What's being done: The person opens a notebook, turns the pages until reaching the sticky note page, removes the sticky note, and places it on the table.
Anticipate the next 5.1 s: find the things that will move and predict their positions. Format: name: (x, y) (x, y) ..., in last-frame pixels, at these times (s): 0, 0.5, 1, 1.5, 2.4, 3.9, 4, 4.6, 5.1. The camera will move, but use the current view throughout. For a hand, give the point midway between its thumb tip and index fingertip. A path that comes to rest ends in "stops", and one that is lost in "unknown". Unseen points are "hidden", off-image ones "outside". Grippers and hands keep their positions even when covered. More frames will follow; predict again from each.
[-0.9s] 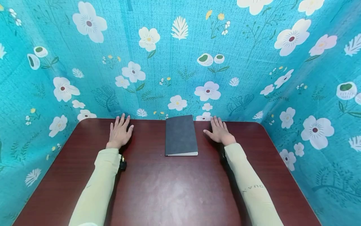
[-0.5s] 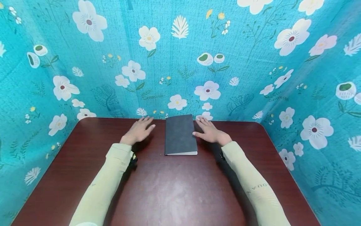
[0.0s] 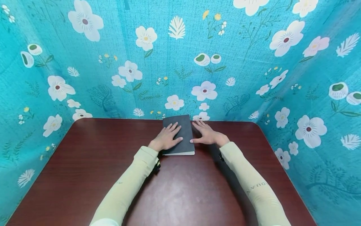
dark gray notebook with white pages: (179, 135) (179, 135) (179, 135) (178, 137) (178, 135) (174, 135) (172, 135) (164, 137) (164, 137)

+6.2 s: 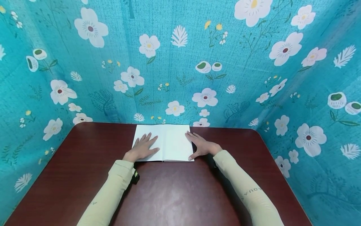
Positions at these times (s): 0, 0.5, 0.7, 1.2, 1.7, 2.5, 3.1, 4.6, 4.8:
left hand: (160, 142) (160, 143) (164, 147) (175, 153) (176, 153) (174, 158) (170, 156) (159, 140) (155, 141)

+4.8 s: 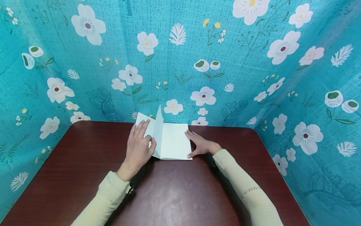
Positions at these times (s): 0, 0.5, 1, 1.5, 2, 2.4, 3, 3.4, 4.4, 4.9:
left hand: (153, 139) (144, 141) (138, 144) (131, 153) (131, 156) (131, 159) (144, 142) (161, 139) (161, 142) (167, 146)

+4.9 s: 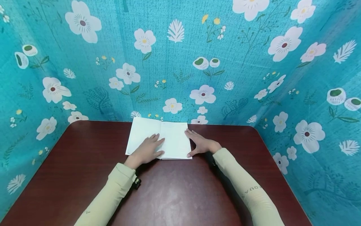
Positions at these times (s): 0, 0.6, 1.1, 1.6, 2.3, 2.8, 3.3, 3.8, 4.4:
left hand: (166, 146) (172, 152) (165, 157) (162, 155) (156, 145) (151, 140) (147, 142) (140, 145) (132, 152)

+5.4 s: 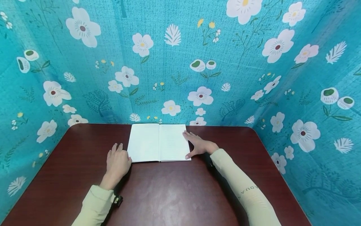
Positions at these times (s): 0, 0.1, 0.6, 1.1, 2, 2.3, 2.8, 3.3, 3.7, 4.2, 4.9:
left hand: (128, 161) (129, 161) (127, 161) (146, 143) (161, 140) (160, 140) unknown

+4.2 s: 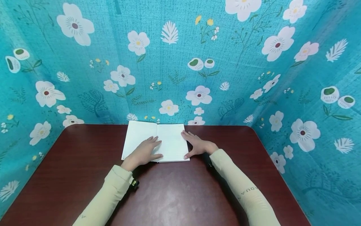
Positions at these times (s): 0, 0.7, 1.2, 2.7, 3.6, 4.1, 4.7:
left hand: (164, 149) (167, 155) (162, 158) (145, 146) (134, 151) (127, 156) (125, 162)

